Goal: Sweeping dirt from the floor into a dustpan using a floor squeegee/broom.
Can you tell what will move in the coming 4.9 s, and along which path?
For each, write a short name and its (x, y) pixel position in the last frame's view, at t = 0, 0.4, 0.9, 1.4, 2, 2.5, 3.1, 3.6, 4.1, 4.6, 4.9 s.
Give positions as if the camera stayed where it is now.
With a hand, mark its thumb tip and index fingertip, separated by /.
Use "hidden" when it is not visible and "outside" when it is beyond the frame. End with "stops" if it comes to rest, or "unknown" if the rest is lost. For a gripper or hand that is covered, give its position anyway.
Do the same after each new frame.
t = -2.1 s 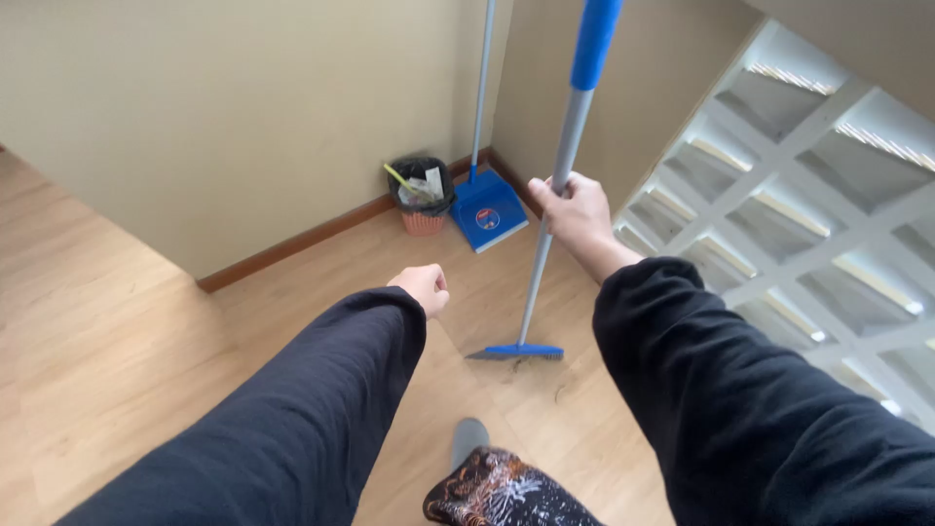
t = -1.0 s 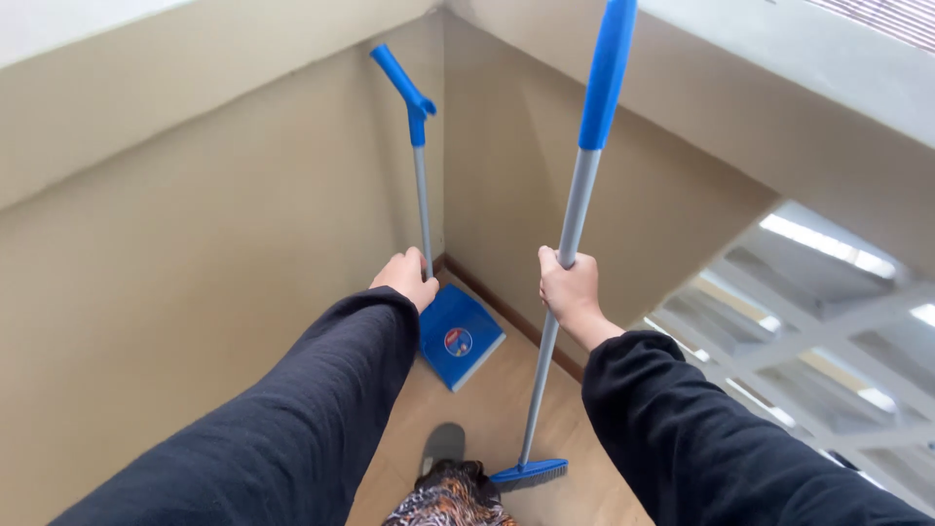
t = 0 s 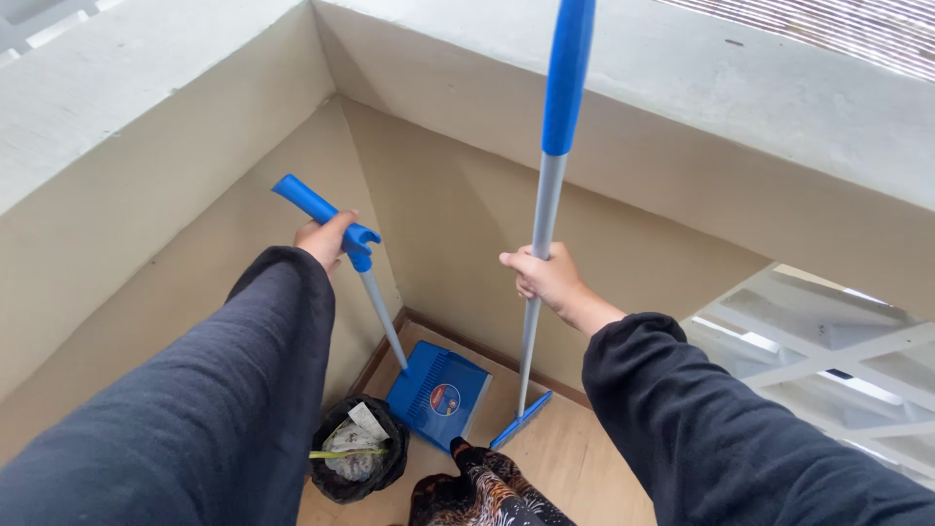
blue broom with grey pole: (542, 241) (544, 262) (602, 353) (659, 419) (651, 429) (641, 427) (619, 429) (683, 472) (646, 429) (644, 426) (575, 398)
blue long-handled dustpan: (437, 393) (427, 401) (448, 426) (466, 457) (432, 523) outside outside outside outside stops
left hand: (353, 211)/(353, 222) (357, 225)/(354, 239) (354, 261)/(355, 273) (363, 308)/(363, 313) (297, 362)/(301, 369) (252, 410)/(259, 416) (230, 418)/(233, 427) (283, 412)/(281, 440) (438, 373)/(420, 384) (458, 365)/(431, 365) (451, 365)/(426, 362)
right hand: (504, 255)/(528, 276) (514, 270)/(532, 294) (591, 354)/(578, 360) (626, 414)/(640, 421) (610, 421)/(617, 424) (595, 419)/(609, 418) (573, 424)/(582, 426) (638, 462)/(647, 465) (599, 413)/(611, 414) (595, 418)/(609, 417) (534, 389)/(540, 392)

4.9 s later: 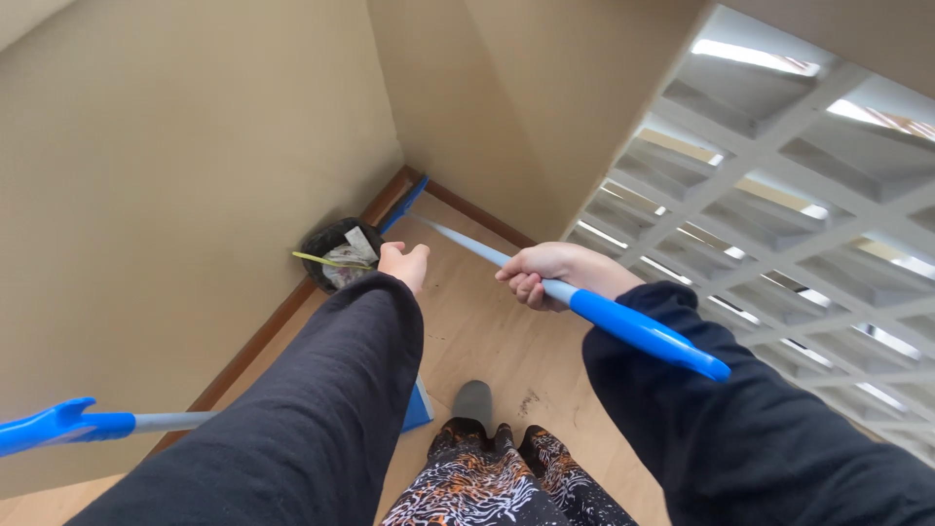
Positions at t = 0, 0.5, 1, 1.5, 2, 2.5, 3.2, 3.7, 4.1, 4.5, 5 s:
blue broom with grey pole: (545, 285) (527, 268) (578, 303) (536, 281) (541, 285) (568, 299) (525, 264) (534, 293) (504, 269) (509, 262) (537, 296)
left hand: (424, 248)/(399, 245) (407, 261)/(383, 257) (428, 261)/(407, 256) (423, 260)/(401, 256) (422, 266)/(400, 261) (434, 270)/(412, 264) (405, 274)/(384, 271) (417, 278)/(395, 275) (405, 281)/(384, 278) (410, 282)/(387, 279) (422, 284)/(400, 280)
right hand: (503, 273)/(509, 276) (495, 254)/(501, 265) (527, 290)/(542, 294) (505, 276)/(504, 282) (502, 282)/(509, 284) (532, 302)/(535, 303) (496, 265)/(499, 268) (501, 282)/(501, 286) (474, 247)/(481, 257) (475, 242)/(482, 251) (510, 280)/(522, 285)

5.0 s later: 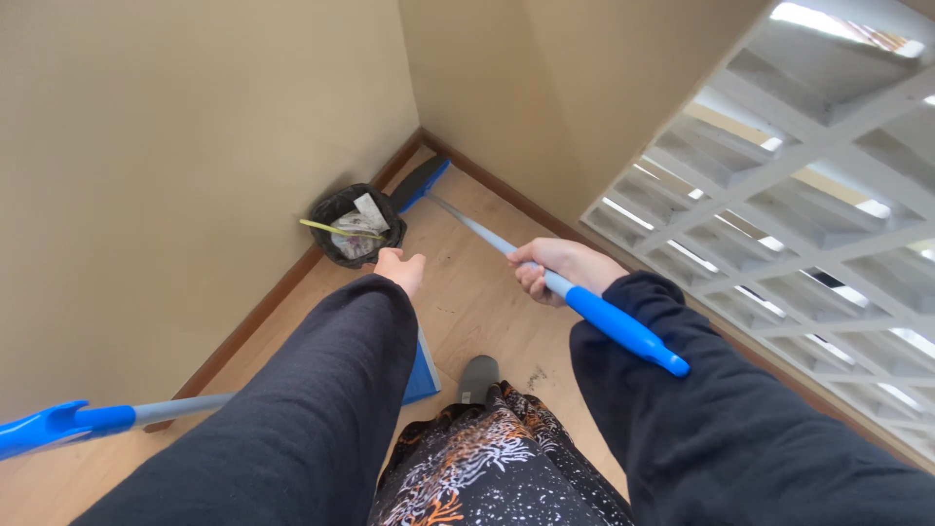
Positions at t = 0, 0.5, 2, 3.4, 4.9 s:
blue broom with grey pole: (538, 273) (647, 359) (612, 343) (562, 285) (645, 373)
left hand: (420, 257)/(397, 252) (449, 259)/(427, 252) (487, 285)/(480, 262) (521, 252)/(530, 247) (598, 331)/(603, 329)
right hand: (511, 256)/(523, 261) (604, 325)/(613, 334) (585, 311)/(585, 325) (547, 275)/(559, 276) (686, 423)/(675, 425)

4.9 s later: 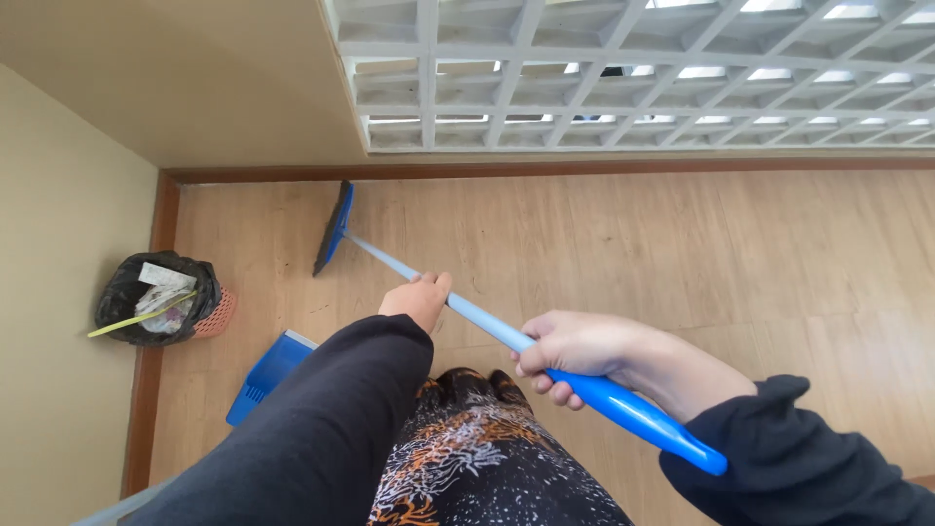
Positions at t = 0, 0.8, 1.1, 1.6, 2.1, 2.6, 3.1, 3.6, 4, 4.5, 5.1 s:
blue broom with grey pole: (482, 319) (287, 271) (268, 257) (376, 255) (328, 263) (308, 286) (439, 300) (549, 371) (523, 394) (320, 371) (451, 399)
left hand: (433, 296)/(437, 289) (269, 272)/(258, 262) (271, 267)/(257, 259) (383, 266)/(357, 266) (317, 271)/(300, 262) (319, 291)/(292, 273) (439, 303)/(411, 271) (530, 362)/(511, 347) (503, 386)/(491, 362) (325, 356)/(307, 338) (444, 376)/(426, 356)
right hand: (519, 365)/(518, 366) (284, 289)/(303, 293) (266, 263)/(287, 274) (392, 257)/(399, 265) (344, 282)/(359, 284) (312, 297)/(326, 305) (465, 325)/(486, 331) (592, 417)/(613, 428) (556, 454)/(559, 460) (318, 415)/(332, 424) (472, 461)/(489, 470)

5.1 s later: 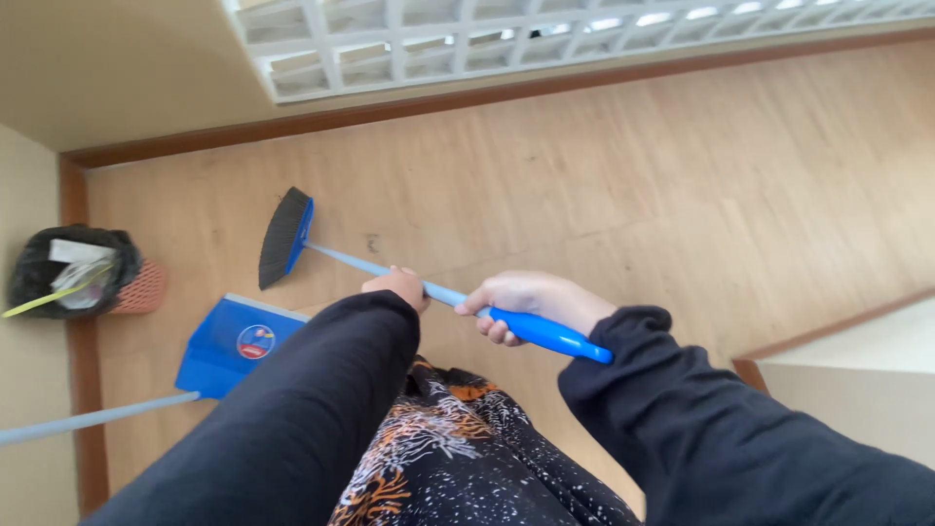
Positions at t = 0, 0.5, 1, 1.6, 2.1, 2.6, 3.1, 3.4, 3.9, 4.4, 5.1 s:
blue broom with grey pole: (435, 291) (549, 322) (426, 230) (340, 229) (387, 208) (475, 282) (501, 266) (455, 210) (465, 241) (496, 338) (488, 334)
left hand: (426, 291)/(405, 279) (529, 320)/(504, 307) (395, 254)/(388, 215) (341, 238)/(316, 218) (393, 222)/(373, 190) (468, 290)/(457, 273) (480, 263)/(479, 252) (446, 221)/(446, 186) (451, 258)/(456, 225) (478, 336)/(486, 321) (385, 317)/(375, 275)
right hand: (462, 309)/(479, 312) (593, 354)/(609, 359) (437, 244)/(447, 253) (352, 236)/(366, 235) (395, 214)/(406, 219) (489, 300)/(506, 308) (520, 287)/(544, 303) (463, 212)/(469, 224) (481, 248)/(482, 262) (516, 360)/(504, 369) (495, 348)/(508, 358)

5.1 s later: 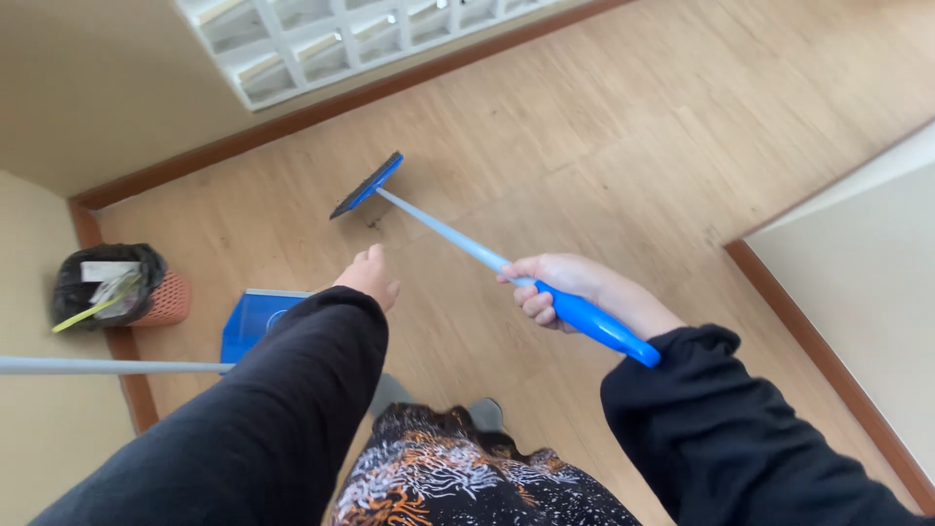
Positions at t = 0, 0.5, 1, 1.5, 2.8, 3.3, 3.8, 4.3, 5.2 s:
blue broom with grey pole: (494, 262) (367, 248) (363, 209) (365, 194) (490, 175) (509, 158) (502, 202) (463, 262) (483, 237)
blue long-handled dustpan: (259, 324) (259, 324) (240, 347) (249, 331) (294, 272) (330, 271) (333, 273) (327, 272) (319, 270)
left hand: (396, 286)/(379, 248) (247, 327)/(211, 317) (136, 360)/(88, 399) (93, 341)/(89, 361) (193, 218)/(201, 235) (207, 243)/(209, 263) (245, 246)/(249, 263) (242, 250)/(245, 265) (237, 256)/(244, 274)
right hand: (503, 273)/(517, 280) (377, 247)/(383, 256) (353, 201)/(351, 219) (341, 189)/(346, 198) (475, 188)/(482, 189) (476, 162)/(486, 167) (476, 205)/(484, 210) (435, 273)/(441, 274) (457, 237)/(462, 239)

